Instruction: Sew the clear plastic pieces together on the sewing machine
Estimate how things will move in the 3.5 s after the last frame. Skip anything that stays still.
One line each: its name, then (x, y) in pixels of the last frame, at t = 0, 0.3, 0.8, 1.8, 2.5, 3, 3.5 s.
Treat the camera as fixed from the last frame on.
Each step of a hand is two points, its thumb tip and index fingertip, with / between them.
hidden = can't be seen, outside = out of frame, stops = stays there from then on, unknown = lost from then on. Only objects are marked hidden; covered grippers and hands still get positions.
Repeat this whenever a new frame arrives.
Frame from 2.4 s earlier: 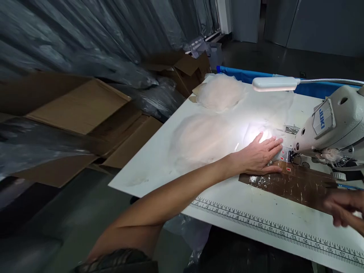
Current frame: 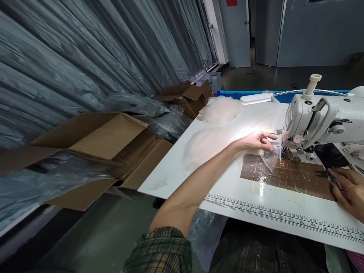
clear plastic piece: (270, 159) (273, 165) (273, 166) (273, 165) (268, 158) (269, 155) hidden
blue thread snips: (332, 178) (321, 178) hidden hidden hidden hidden hidden
left hand: (273, 151)/(278, 140) (278, 159)/(284, 147) (278, 157)/(282, 142) (276, 156)/(279, 140) (268, 149)/(270, 139) (261, 139)/(261, 138) unknown
right hand: (332, 180)/(326, 169) (324, 183)/(324, 184) (286, 155)/(289, 162) (278, 153)/(284, 161) (304, 162)/(307, 174) (307, 162)/(307, 171) (313, 159)/(313, 166)

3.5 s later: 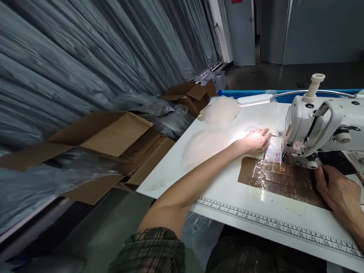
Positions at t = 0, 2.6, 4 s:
right hand: (316, 165)/(317, 173) (311, 178)/(309, 174) (302, 183)/(295, 180)

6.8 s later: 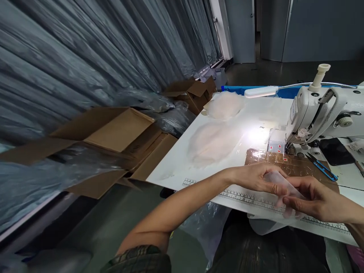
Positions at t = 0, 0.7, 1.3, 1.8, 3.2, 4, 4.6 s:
clear plastic piece: (279, 193) (275, 162) (278, 161) (275, 160) (278, 162) stops
left hand: (287, 194)/(287, 183) (269, 136)/(270, 136) (276, 176)/(283, 161) (274, 151)/(275, 148) (275, 159)/(278, 159) (276, 163)/(273, 164) (276, 160)/(276, 164)
right hand: (281, 207)/(279, 206) (287, 159)/(289, 165) (287, 162)/(289, 165) (286, 159)/(288, 159) (288, 163)/(282, 156) (286, 162)/(279, 155) (290, 163)/(281, 156)

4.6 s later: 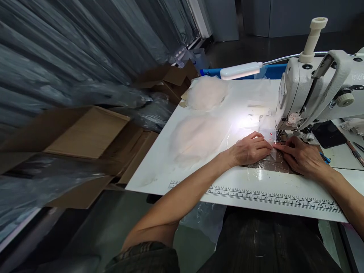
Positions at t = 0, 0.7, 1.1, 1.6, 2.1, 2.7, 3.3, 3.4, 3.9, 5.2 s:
left hand: (268, 150)/(268, 153) (267, 153)/(270, 154) (267, 150)/(268, 152) (266, 150)/(268, 154) (267, 151)/(268, 154) (268, 153)/(268, 154) (271, 149)/(271, 145) (271, 149)/(272, 144) (272, 152)/(272, 143) (272, 149)/(275, 140)
right hand: (283, 151)/(273, 144) (290, 150)/(278, 143) (286, 151)/(276, 145) (284, 152)/(274, 146) (290, 150)/(278, 144) (284, 158)/(273, 153) (283, 158)/(274, 154) (283, 158)/(274, 153) (284, 156)/(275, 152) (283, 155)/(276, 149)

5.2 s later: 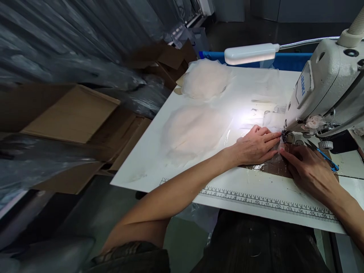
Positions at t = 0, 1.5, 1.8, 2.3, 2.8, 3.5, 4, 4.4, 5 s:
left hand: (277, 151)/(281, 141) (278, 151)/(280, 140) (279, 151)/(279, 148) (278, 150)/(281, 146) (279, 146)/(280, 139) (279, 145)/(280, 147) (282, 141)/(278, 143) (280, 142)/(274, 146) (280, 147)/(278, 149)
right hand: (289, 159)/(280, 151) (292, 157)/(280, 151) (293, 157)/(281, 150) (290, 156)/(282, 149) (297, 153)/(288, 140) (299, 145)/(297, 145) (300, 146)/(295, 143) (296, 149)/(287, 143) (293, 151)/(282, 144)

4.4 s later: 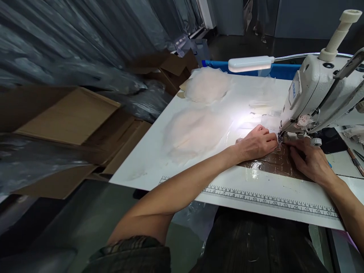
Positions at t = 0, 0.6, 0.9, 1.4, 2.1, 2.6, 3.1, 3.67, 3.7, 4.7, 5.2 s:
left hand: (276, 142)/(270, 147) (276, 146)/(274, 149) (275, 148)/(275, 149) (275, 148)/(274, 149) (277, 147)/(277, 146) (276, 142)/(274, 145) (277, 144)/(274, 147) (276, 142)/(274, 147) (276, 142)/(273, 147) (274, 151)/(275, 150) (274, 153)/(275, 151)

